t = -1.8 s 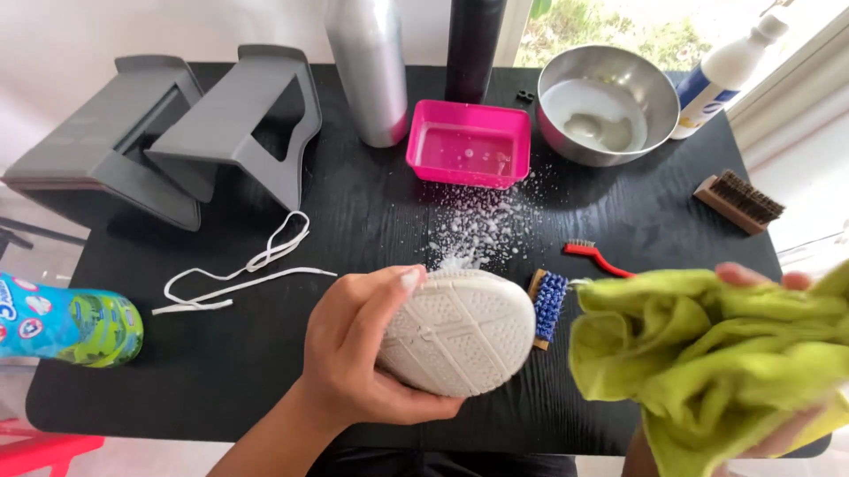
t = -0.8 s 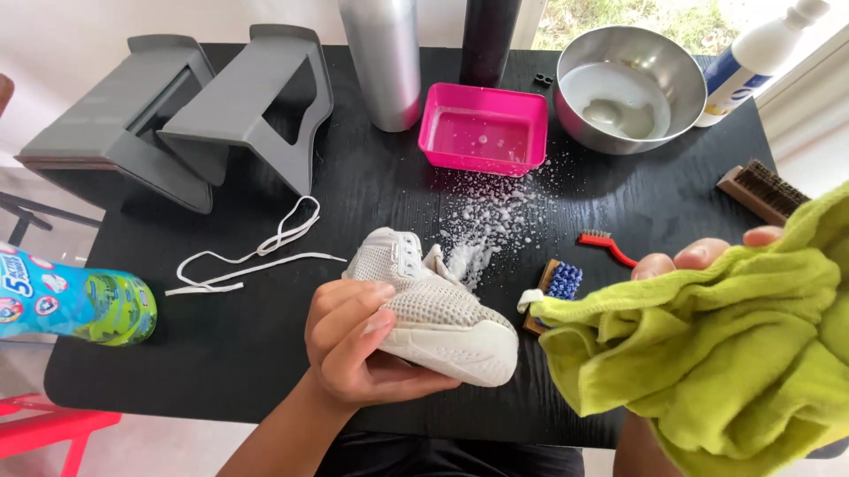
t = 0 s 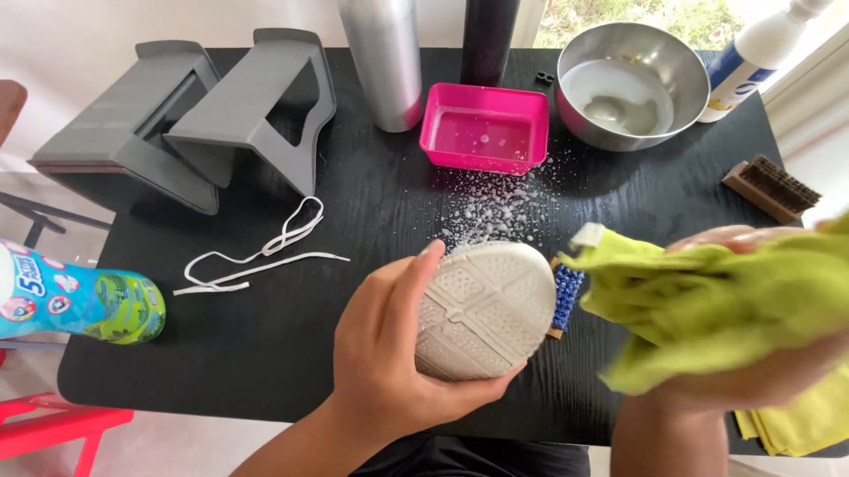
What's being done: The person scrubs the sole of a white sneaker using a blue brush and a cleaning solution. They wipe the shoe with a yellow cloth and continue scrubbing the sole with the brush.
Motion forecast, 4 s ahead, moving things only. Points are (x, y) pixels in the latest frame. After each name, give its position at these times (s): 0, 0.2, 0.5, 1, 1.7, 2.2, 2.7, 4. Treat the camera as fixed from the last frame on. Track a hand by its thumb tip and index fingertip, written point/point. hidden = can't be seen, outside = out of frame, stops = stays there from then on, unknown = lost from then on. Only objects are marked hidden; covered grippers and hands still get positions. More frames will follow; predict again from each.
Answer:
white sneaker: (478, 311) (474, 309) (478, 305) (418, 330) (429, 322) (482, 311) (483, 304) (389, 206)
crumpled yellow cloth: (703, 305) (618, 273) (602, 252) (472, 278) (528, 297) (703, 202) (675, 214) (675, 214)
wooden brush with blue bristles: (565, 297) (565, 297) (565, 297) (565, 297) (565, 297) (565, 297) (565, 297) outside
left hand: (517, 352)/(434, 254) (527, 361)/(438, 247) (468, 388)/(449, 245) (457, 353)/(451, 315) (460, 369)/(464, 315) (465, 380)/(477, 311) (473, 377)/(450, 301) (394, 241)/(402, 190)
right hand: (835, 327)/(795, 265) (550, 339)/(607, 201) (592, 251)/(579, 201) (460, 297)/(449, 253) (514, 300)/(508, 264) (699, 186)/(741, 167) (522, 335)/(593, 267) outside

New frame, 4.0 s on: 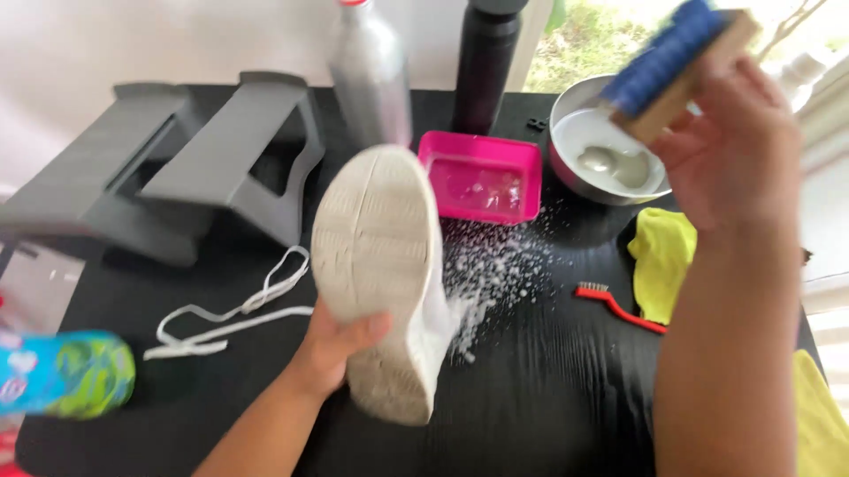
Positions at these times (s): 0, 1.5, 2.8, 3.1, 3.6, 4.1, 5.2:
white sneaker: (382, 278) (366, 281) (348, 280) (349, 282) (346, 285) (352, 284) (361, 280)
wooden brush with blue bristles: (677, 73) (611, 126) (644, 80) (635, 95) (677, 45) (666, 45) (657, 71)
left hand: (387, 320)/(396, 257) (374, 326)/(374, 273) (349, 322)/(330, 268) (351, 326)/(336, 272) (349, 331)/(338, 278) (355, 327)/(347, 271) (369, 311)/(375, 263)
right hand: (707, 65)/(689, 55) (612, 135)/(622, 113) (635, 96)/(672, 63) (639, 109)/(662, 78) (682, 61)/(721, 31) (653, 82)/(708, 48) (657, 74)/(727, 7)

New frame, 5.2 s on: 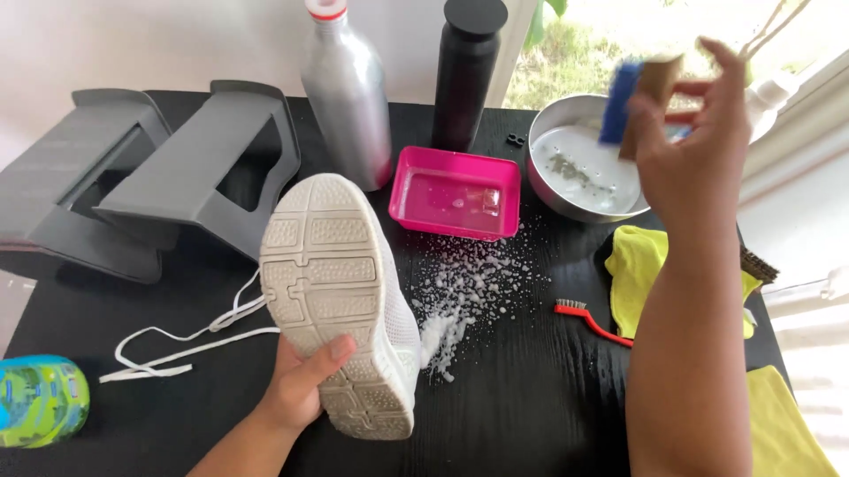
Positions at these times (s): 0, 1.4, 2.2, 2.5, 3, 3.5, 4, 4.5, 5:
white sneaker: (338, 305) (350, 310) (350, 312) (348, 312) (348, 312) (366, 313) (369, 309) (373, 308) (366, 305)
wooden brush with blue bristles: (639, 103) (609, 123) (597, 115) (565, 122) (451, 186) stops
left hand: (346, 338)/(353, 286) (364, 356)/(369, 298) (365, 358)/(370, 296) (363, 357)/(367, 292) (362, 364)/(374, 300) (378, 370)/(381, 298) (379, 369)/(379, 293) (383, 366)/(380, 292) (383, 360)/(387, 295)
right hand: (637, 101)/(704, 40) (604, 120)/(628, 78) (595, 115)/(624, 66) (568, 125)/(587, 76) (459, 202)/(446, 174) (458, 208)/(455, 178) (453, 207)/(449, 181) (453, 200)/(447, 170) (457, 207)/(453, 177)

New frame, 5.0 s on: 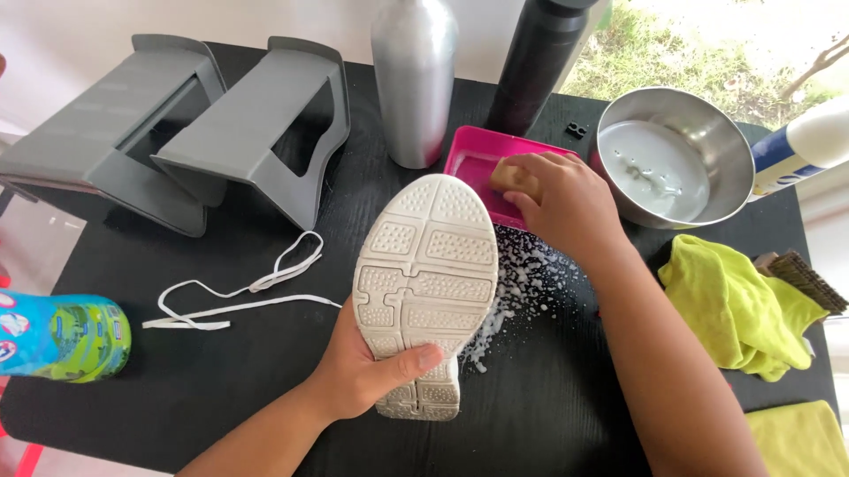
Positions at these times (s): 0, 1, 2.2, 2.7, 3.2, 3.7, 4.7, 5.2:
white sneaker: (424, 291) (371, 295) (387, 293) (390, 289) (391, 294) (400, 315) (382, 469) (456, 437)
wooden brush with blue bristles: (512, 179) (526, 168) (525, 160) (548, 133) (534, 146) (532, 163) (582, 250) (550, 379)
left hand: (439, 351)/(446, 284) (368, 333)/(374, 256) (383, 332)/(390, 263) (388, 333)/(393, 262) (391, 334)/(398, 265) (428, 380)/(419, 281) outside/(397, 401) (460, 473)/(439, 337)
right hand: (514, 198)/(511, 166) (529, 182)/(548, 139) (530, 184)/(538, 133) (543, 167)/(556, 119) (536, 172)/(550, 113) (548, 167)/(547, 148) (627, 243)/(599, 216) (617, 405)/(549, 345)

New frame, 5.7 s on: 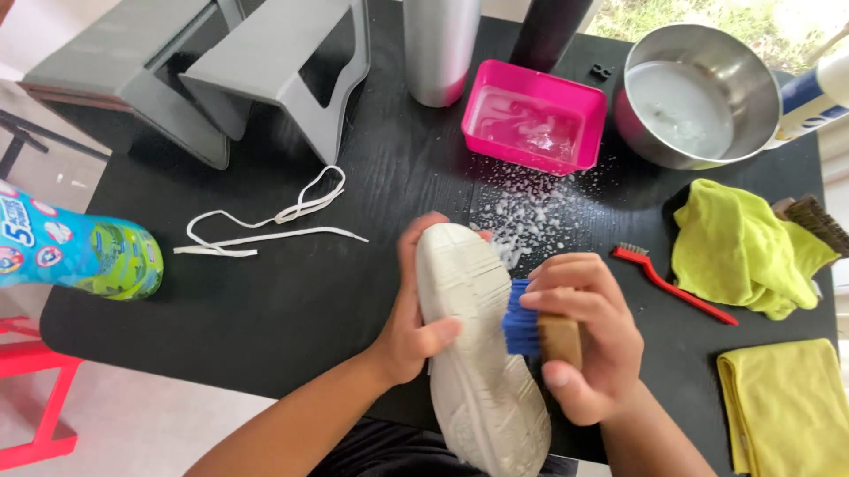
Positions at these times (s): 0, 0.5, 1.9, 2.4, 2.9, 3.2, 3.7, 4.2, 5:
white sneaker: (478, 347) (446, 386) (458, 386) (458, 391) (456, 403) (455, 388) (448, 408) (456, 389) (455, 390)
wooden brush with blue bristles: (541, 331) (448, 360) (461, 334) (481, 318) (445, 359) (468, 325) (437, 381) (445, 337) (445, 341)
left hand: (460, 324)/(444, 228) (404, 338)/(394, 268) (403, 331)/(398, 276) (402, 333)/(396, 265) (396, 333)/(394, 267) (395, 334)/(399, 270) (397, 336)/(399, 279) stops
right hand: (553, 369)/(526, 303) (451, 390)/(426, 329) (452, 342)/(450, 328) (456, 336)/(467, 319) (429, 366)/(438, 348) (448, 339)/(454, 325) (428, 367)/(432, 358) (431, 345)/(436, 323) (430, 347)/(434, 325)

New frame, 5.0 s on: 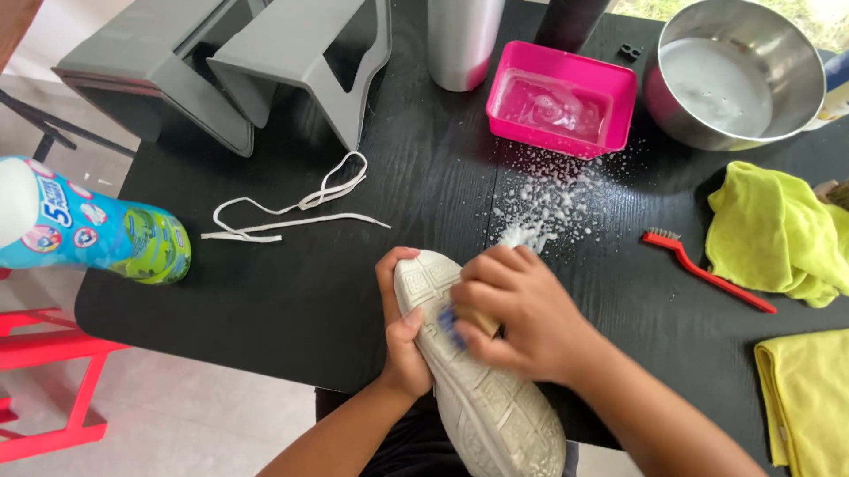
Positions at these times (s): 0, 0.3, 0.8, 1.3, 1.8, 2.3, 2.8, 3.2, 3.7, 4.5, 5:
white sneaker: (478, 371) (466, 392) (457, 389) (460, 387) (473, 372) (471, 367) (475, 373) (479, 375) (471, 369) (456, 346) (447, 357)
wooden brush with blue bristles: (467, 322) (459, 356) (455, 369) (459, 364) (464, 312) (472, 283) (485, 288) (479, 283) (495, 300) (508, 298) (471, 353)
left hand: (415, 315)/(415, 262) (418, 317)/(420, 262) (411, 320)/(413, 262) (419, 320)/(421, 260) (402, 292)/(429, 265) (413, 289)/(429, 268) (417, 287)/(435, 266) (410, 287)/(430, 263) (404, 301)/(426, 270) (394, 270)/(453, 244) (383, 278)/(441, 243)
right hand: (452, 328)/(455, 307) (450, 348)/(457, 336) (450, 376)/(444, 347) (449, 363)/(450, 341) (452, 318)/(456, 296) (458, 289)/(463, 273) (465, 293)/(468, 283) (462, 288)/(470, 277) (471, 308)/(478, 296) (487, 317)/(483, 293) (456, 355)/(463, 324)

